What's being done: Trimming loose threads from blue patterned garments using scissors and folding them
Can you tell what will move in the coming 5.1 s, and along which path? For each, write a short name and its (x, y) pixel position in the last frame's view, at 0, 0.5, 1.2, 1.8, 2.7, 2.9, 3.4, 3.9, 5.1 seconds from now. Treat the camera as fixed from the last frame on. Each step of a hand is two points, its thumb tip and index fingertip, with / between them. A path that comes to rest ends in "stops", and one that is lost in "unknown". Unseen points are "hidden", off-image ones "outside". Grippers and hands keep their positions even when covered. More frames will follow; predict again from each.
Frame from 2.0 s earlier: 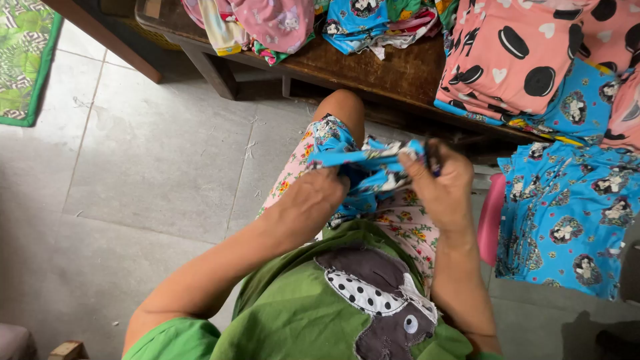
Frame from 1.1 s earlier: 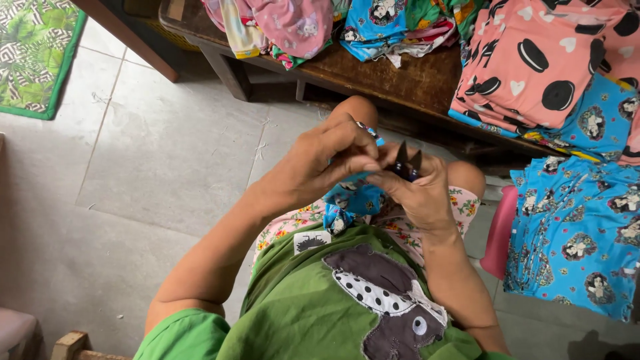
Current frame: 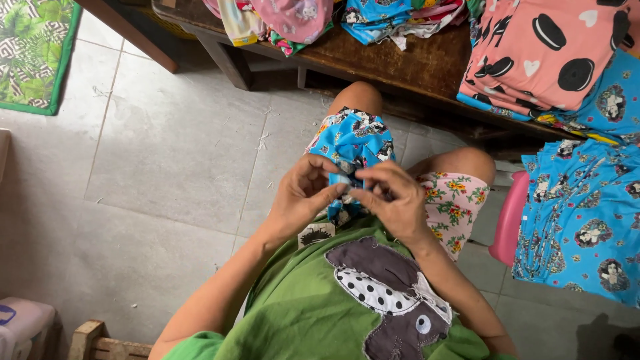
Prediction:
blue patterned garment: (353, 150) (352, 154) (353, 159) (355, 158) (361, 157) (362, 140) (395, 96) (365, 138) (377, 146)
black thread snips with blue handle: (378, 187) (388, 176) (399, 184) (362, 210) (435, 136) (419, 153) (621, 146) (395, 216) (446, 175)
left hand: (346, 188)/(339, 169) (341, 191)/(349, 167) (338, 174)/(345, 165) (341, 185)/(335, 166) (328, 125)/(330, 93) (286, 106)/(292, 70) (181, 82)/(176, 34) (367, 181)/(358, 184) (406, 151)/(421, 169)
right hand: (353, 190)/(357, 175) (361, 183)/(362, 177) (368, 185)/(367, 179) (347, 209)/(344, 198) (412, 136)/(405, 137) (401, 145)/(401, 156) (573, 141)/(590, 140) (379, 217)/(379, 206) (422, 177)/(425, 176)

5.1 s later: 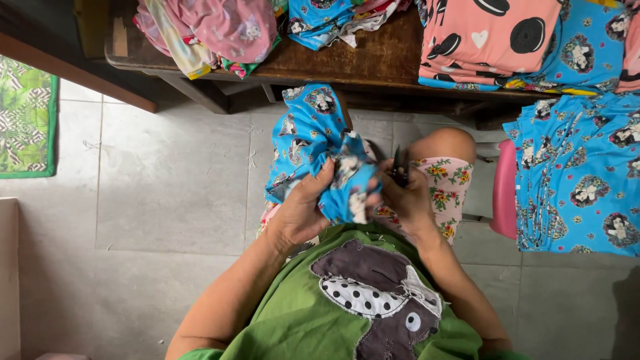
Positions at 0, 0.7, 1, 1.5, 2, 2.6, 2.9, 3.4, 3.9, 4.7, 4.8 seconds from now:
blue patterned garment: (318, 155) (345, 152) (348, 161) (317, 157) (304, 152) (303, 158) (297, 150) (302, 151) stops
black thread snips with blue handle: (399, 168) (465, 175) (423, 177) (367, 179) (353, 171) (359, 162) (367, 193) (362, 201) (362, 189) (352, 196) (351, 195)
left hand: (335, 157)/(358, 172) (364, 189)/(344, 144) (383, 230)/(403, 226) (318, 157)/(304, 182) (324, 189)/(329, 172) (316, 193)/(314, 174) (311, 185)/(311, 192) (308, 192)/(313, 202) (314, 188)/(318, 196) (323, 198)/(317, 183) (321, 195)/(317, 180)
right hand: (376, 174)/(379, 172) (442, 174)/(442, 199) (465, 245)/(446, 208) (345, 206)/(347, 188) (328, 181)/(330, 171) (339, 179)/(341, 171) (334, 202)/(337, 196) (336, 209)/(338, 198) (340, 196)/(343, 198) (333, 197)/(333, 196) (332, 196)/(332, 195)

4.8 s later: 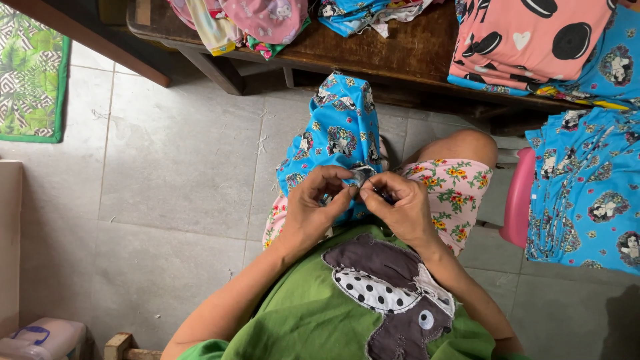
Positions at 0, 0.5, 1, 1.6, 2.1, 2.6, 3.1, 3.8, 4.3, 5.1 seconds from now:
blue patterned garment: (336, 142) (338, 141) (343, 142) (356, 153) (351, 141) (386, 169) (339, 140) (354, 145) (381, 144) (353, 157)
black thread snips with blue handle: (381, 192) (393, 188) (382, 187) (426, 174) (382, 171) (484, 147) (394, 161) (405, 131) (636, 137) (468, 135)
left hand: (351, 190)/(349, 174) (360, 176)/(353, 155) (372, 189)/(367, 162) (338, 135)/(344, 117) (349, 92)/(356, 67) (430, 39)/(406, 60) (301, 171)/(304, 165) (364, 132)/(370, 129) (361, 163)/(370, 140) (378, 194)/(372, 173)
right hand: (361, 192)/(362, 190) (384, 196)/(380, 193) (384, 190)/(384, 204) (400, 177)/(420, 166) (370, 180)/(367, 161) (423, 173)/(447, 162) (374, 167)/(381, 165) (391, 139)/(389, 134) (571, 136)/(575, 133) (443, 135)/(448, 139)

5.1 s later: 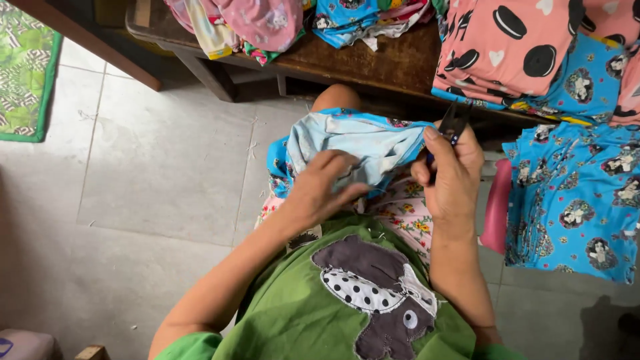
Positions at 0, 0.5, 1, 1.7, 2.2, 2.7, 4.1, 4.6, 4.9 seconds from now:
blue patterned garment: (345, 148) (335, 143) (336, 139) (335, 138) (338, 141) (335, 142) (331, 156) (338, 154) (338, 152)
black thread snips with blue handle: (450, 128) (417, 172) (420, 180) (390, 190) (387, 185) (386, 182) (381, 156) (378, 160) (385, 161)
left hand: (367, 185)/(362, 165) (365, 157)/(334, 180) (367, 159)/(357, 148) (364, 158)/(362, 161) (380, 169)/(376, 169) (379, 173)/(377, 173) (285, 154)/(292, 153) (317, 171)/(315, 166) (337, 169)/(335, 154)
right hand: (427, 128)/(432, 131) (380, 179)/(397, 153) (388, 179)/(392, 181) (372, 188)/(381, 185) (381, 187)/(390, 195) (381, 186)/(390, 194) (372, 160)/(375, 156) (364, 171)/(364, 153) (371, 167)/(377, 166)

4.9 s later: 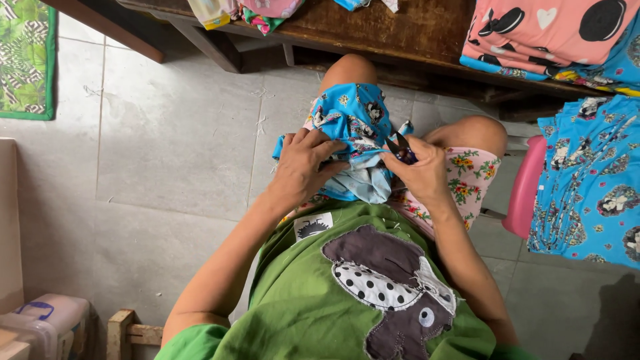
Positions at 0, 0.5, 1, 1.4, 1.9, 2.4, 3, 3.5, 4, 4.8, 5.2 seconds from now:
blue patterned garment: (348, 142) (354, 144) (343, 148) (340, 147) (339, 139) (339, 136) (336, 147) (340, 140) (338, 135) (388, 149) (368, 147)
black thread snips with blue handle: (402, 150) (395, 190) (368, 197) (369, 196) (355, 188) (349, 184) (398, 156) (400, 148) (401, 133) (592, 112) (526, 97)
left hand: (347, 164)/(344, 146) (312, 156)/(319, 162) (302, 164)/(293, 170) (302, 160)/(289, 172) (322, 161)/(304, 175) (338, 167)/(319, 180) (294, 125)/(289, 130) (292, 113)/(291, 97) (361, 152)/(372, 133) (340, 167)/(343, 158) (321, 162)/(328, 169)
right hand: (385, 157)/(392, 157) (373, 187)/(373, 187) (360, 197)/(352, 192) (358, 190)/(349, 189) (341, 194)/(345, 187) (339, 194)/(345, 183) (365, 170)/(376, 132) (383, 145)/(384, 153) (375, 145)/(379, 132) (546, 112)/(524, 123) (494, 96)/(495, 114)

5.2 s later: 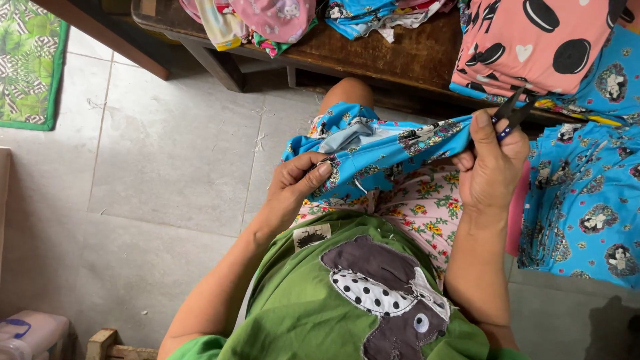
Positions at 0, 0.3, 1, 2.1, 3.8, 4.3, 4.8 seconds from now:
blue patterned garment: (370, 155) (369, 154) (361, 170) (319, 97) outside (467, 148) (408, 152)
black thread snips with blue handle: (508, 115) (498, 114) (417, 50) stops
left hand: (327, 167)/(333, 175) (329, 167)/(336, 174) (403, 106)/(412, 99) (7, 63)/(17, 70) unknown
right hand: (480, 113)/(482, 129) (471, 109)/(471, 124) (380, 136)/(408, 139) outside unknown

